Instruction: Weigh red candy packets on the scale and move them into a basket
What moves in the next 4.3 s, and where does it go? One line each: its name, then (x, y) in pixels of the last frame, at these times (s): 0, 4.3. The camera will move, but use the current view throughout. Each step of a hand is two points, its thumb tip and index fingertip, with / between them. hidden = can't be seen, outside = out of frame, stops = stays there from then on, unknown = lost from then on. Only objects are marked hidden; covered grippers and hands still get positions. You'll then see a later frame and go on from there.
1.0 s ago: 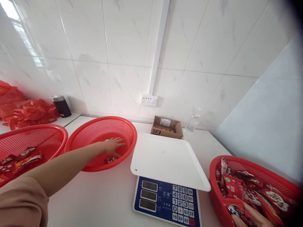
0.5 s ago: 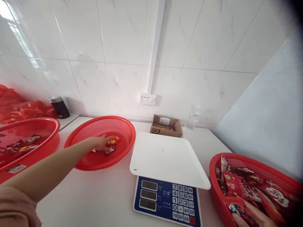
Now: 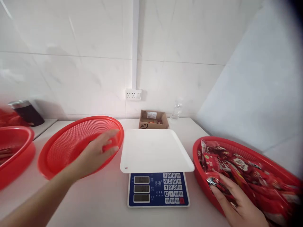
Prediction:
small red and black candy packet: (215, 183) (144, 133)
right hand: (214, 187)/(214, 176) (161, 168)/(159, 159)

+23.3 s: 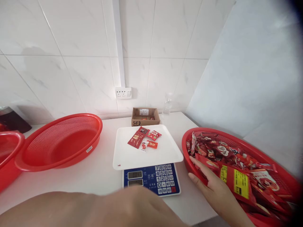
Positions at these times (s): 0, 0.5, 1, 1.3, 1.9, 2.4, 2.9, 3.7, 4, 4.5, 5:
flat dark red packet: (136, 139) (139, 138) (132, 137) (134, 137) (138, 139) (133, 140) (133, 140) (135, 142) (134, 132) (124, 149) (120, 158)
small white and red candy packet: (144, 146) (144, 146) (143, 144) (142, 143) (141, 141) (140, 145) (140, 145) (140, 145) (140, 145) (140, 145) (139, 150)
small orange-red candy packet: (152, 144) (152, 144) (153, 147) (147, 146) (146, 145) (146, 145) (146, 145) (146, 145) (146, 145) (147, 147) (142, 149)

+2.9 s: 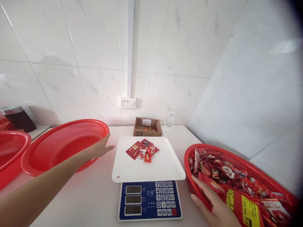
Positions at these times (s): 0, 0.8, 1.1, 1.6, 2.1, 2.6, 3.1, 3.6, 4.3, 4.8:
flat dark red packet: (135, 150) (137, 153) (137, 142) (126, 160) (121, 169) (123, 164) (121, 160) (128, 168) (131, 168) (124, 165)
small white and red candy packet: (142, 154) (142, 154) (142, 154) (142, 154) (140, 162) (141, 163) (141, 161) (125, 163) (124, 164) (115, 166)
small orange-red candy packet: (148, 157) (148, 157) (148, 157) (149, 160) (144, 161) (147, 157) (141, 155) (134, 153) (132, 161) (124, 165)
left hand: (115, 143)/(109, 133) (143, 147)/(143, 141) (140, 137)/(140, 135) (125, 153)/(129, 148) (119, 163)/(120, 153) (123, 160)/(124, 150) (125, 158)/(123, 148) (131, 158)/(135, 150) (132, 161)/(123, 148) (124, 159)/(124, 151)

